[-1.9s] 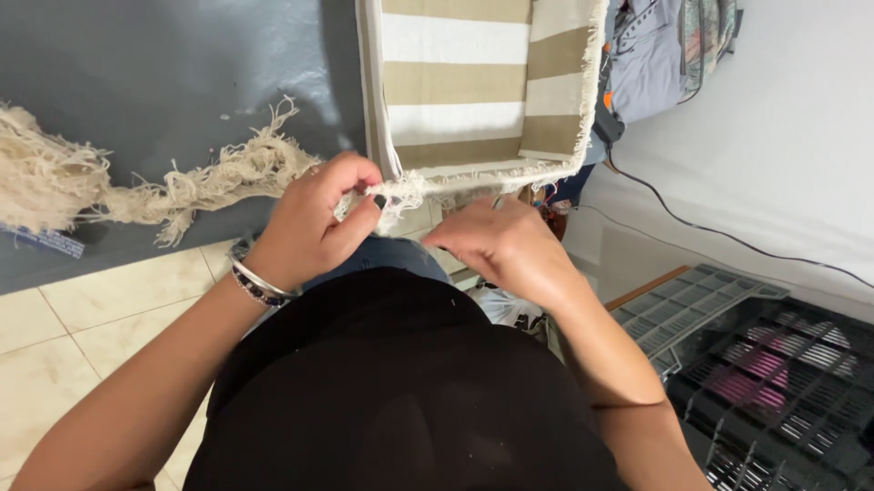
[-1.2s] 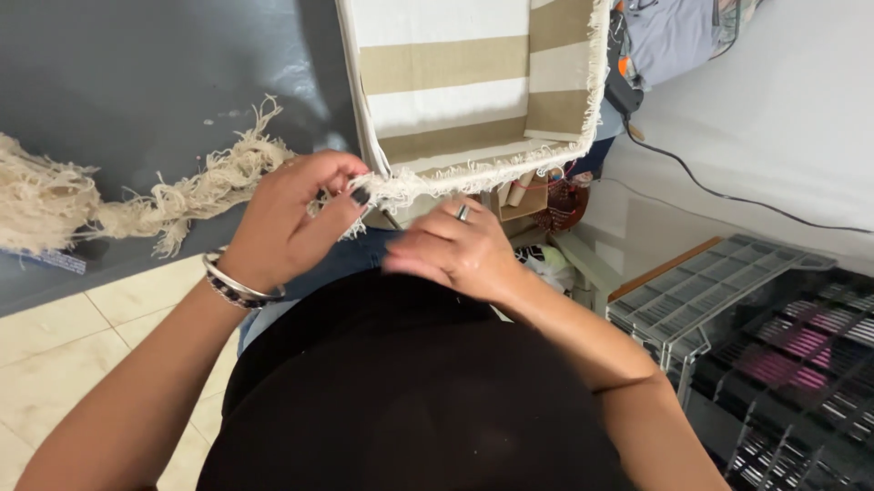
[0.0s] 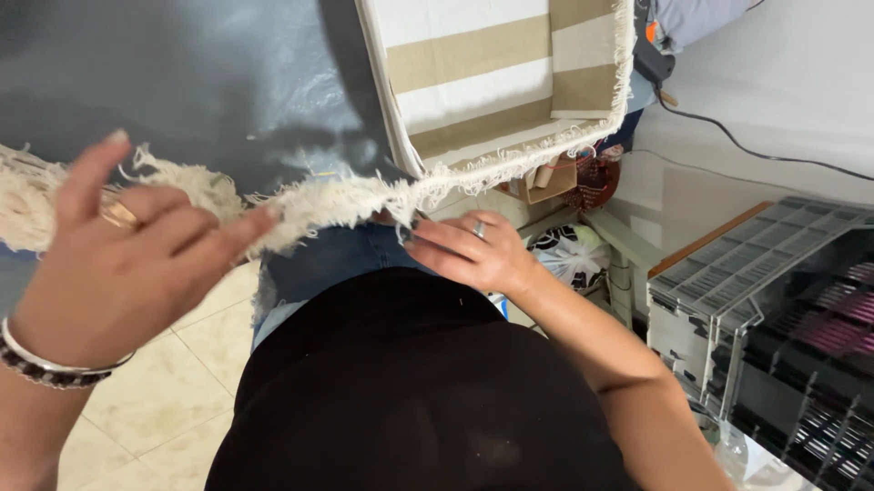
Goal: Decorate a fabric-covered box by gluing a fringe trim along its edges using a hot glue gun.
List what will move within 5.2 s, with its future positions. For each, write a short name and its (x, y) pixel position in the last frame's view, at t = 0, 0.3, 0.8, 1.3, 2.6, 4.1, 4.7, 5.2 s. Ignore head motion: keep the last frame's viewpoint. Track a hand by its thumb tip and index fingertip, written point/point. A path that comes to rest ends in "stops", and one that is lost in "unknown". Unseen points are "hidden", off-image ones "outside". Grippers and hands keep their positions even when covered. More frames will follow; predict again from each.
cream fringe trim: (307, 207) (292, 222) (250, 215) (250, 223) (266, 202) (255, 159) (214, 208) (235, 204)
left hand: (234, 216)/(271, 205) (214, 245)/(247, 248) (155, 202)/(118, 270) (134, 332)/(118, 324) (221, 167)/(212, 161) (406, 174)/(388, 153) (415, 184)/(408, 156) (408, 150)/(414, 161)
right hand: (421, 245)/(412, 247) (461, 262)/(482, 258) (299, 228)/(281, 214) (325, 194)/(312, 184) (341, 180)/(322, 175) (418, 217)/(407, 208) (528, 450)/(559, 452) outside

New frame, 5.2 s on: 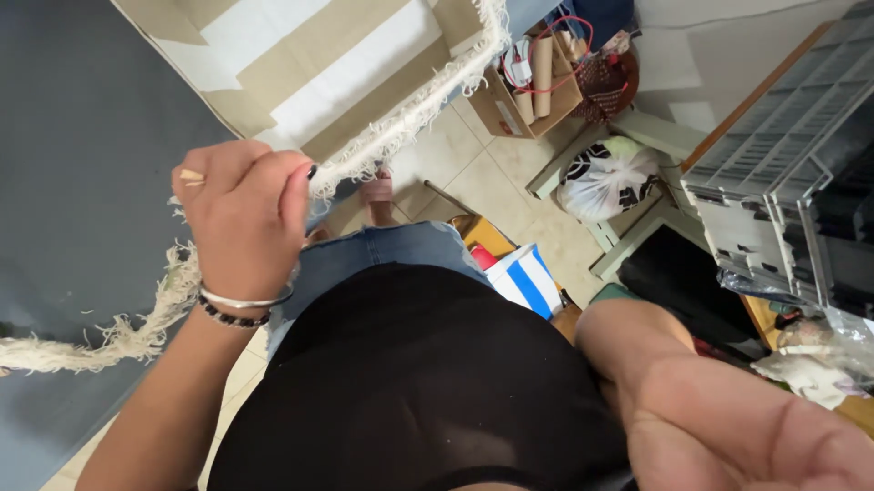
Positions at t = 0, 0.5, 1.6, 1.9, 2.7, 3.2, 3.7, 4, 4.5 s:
beige and white striped fabric box: (321, 57) (321, 57) (321, 57) outside outside outside outside outside outside
cream fringe trim: (180, 266) (287, 195) (220, 194) (220, 194) (220, 194) (220, 194) (220, 194) (220, 194) (264, 213)
left hand: (294, 164)/(306, 172) (251, 146)/(253, 155) (100, 245)/(61, 201) (363, 107)/(367, 58) outside outside (491, 95)/(445, 52) (366, 93)/(353, 81) (225, 137)/(217, 140)
right hand: (636, 469)/(678, 478) (439, 192)/(423, 173) outside outside outside outside outside outside outside

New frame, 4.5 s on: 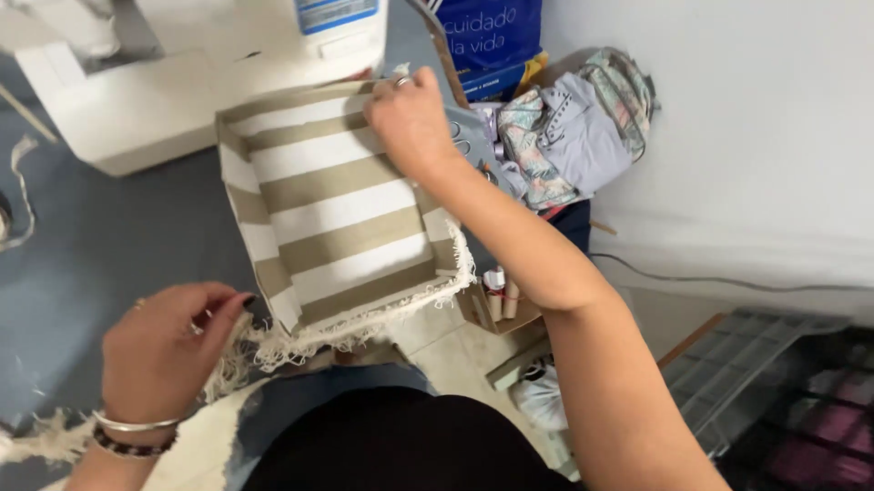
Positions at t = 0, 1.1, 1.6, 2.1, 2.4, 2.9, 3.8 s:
beige and white striped fabric box: (341, 207) (332, 222) (329, 210) (300, 194) (290, 193) (288, 184) (285, 186)
cream fringe trim: (235, 357) (224, 369) (224, 369) (224, 369) (224, 369) (224, 369) (255, 349)
left hand: (239, 301)/(231, 301) (245, 292)/(268, 298) (222, 286)/(250, 285) (235, 321)/(252, 310) (228, 317)/(246, 307) (241, 310)/(253, 301) (270, 324)/(275, 316)
right hand: (380, 112)/(384, 131) (549, 279)/(496, 243) (545, 274)/(501, 238) (513, 274)/(520, 262) (472, 287)/(478, 278) (447, 273)/(451, 261) (407, 317)/(411, 298)

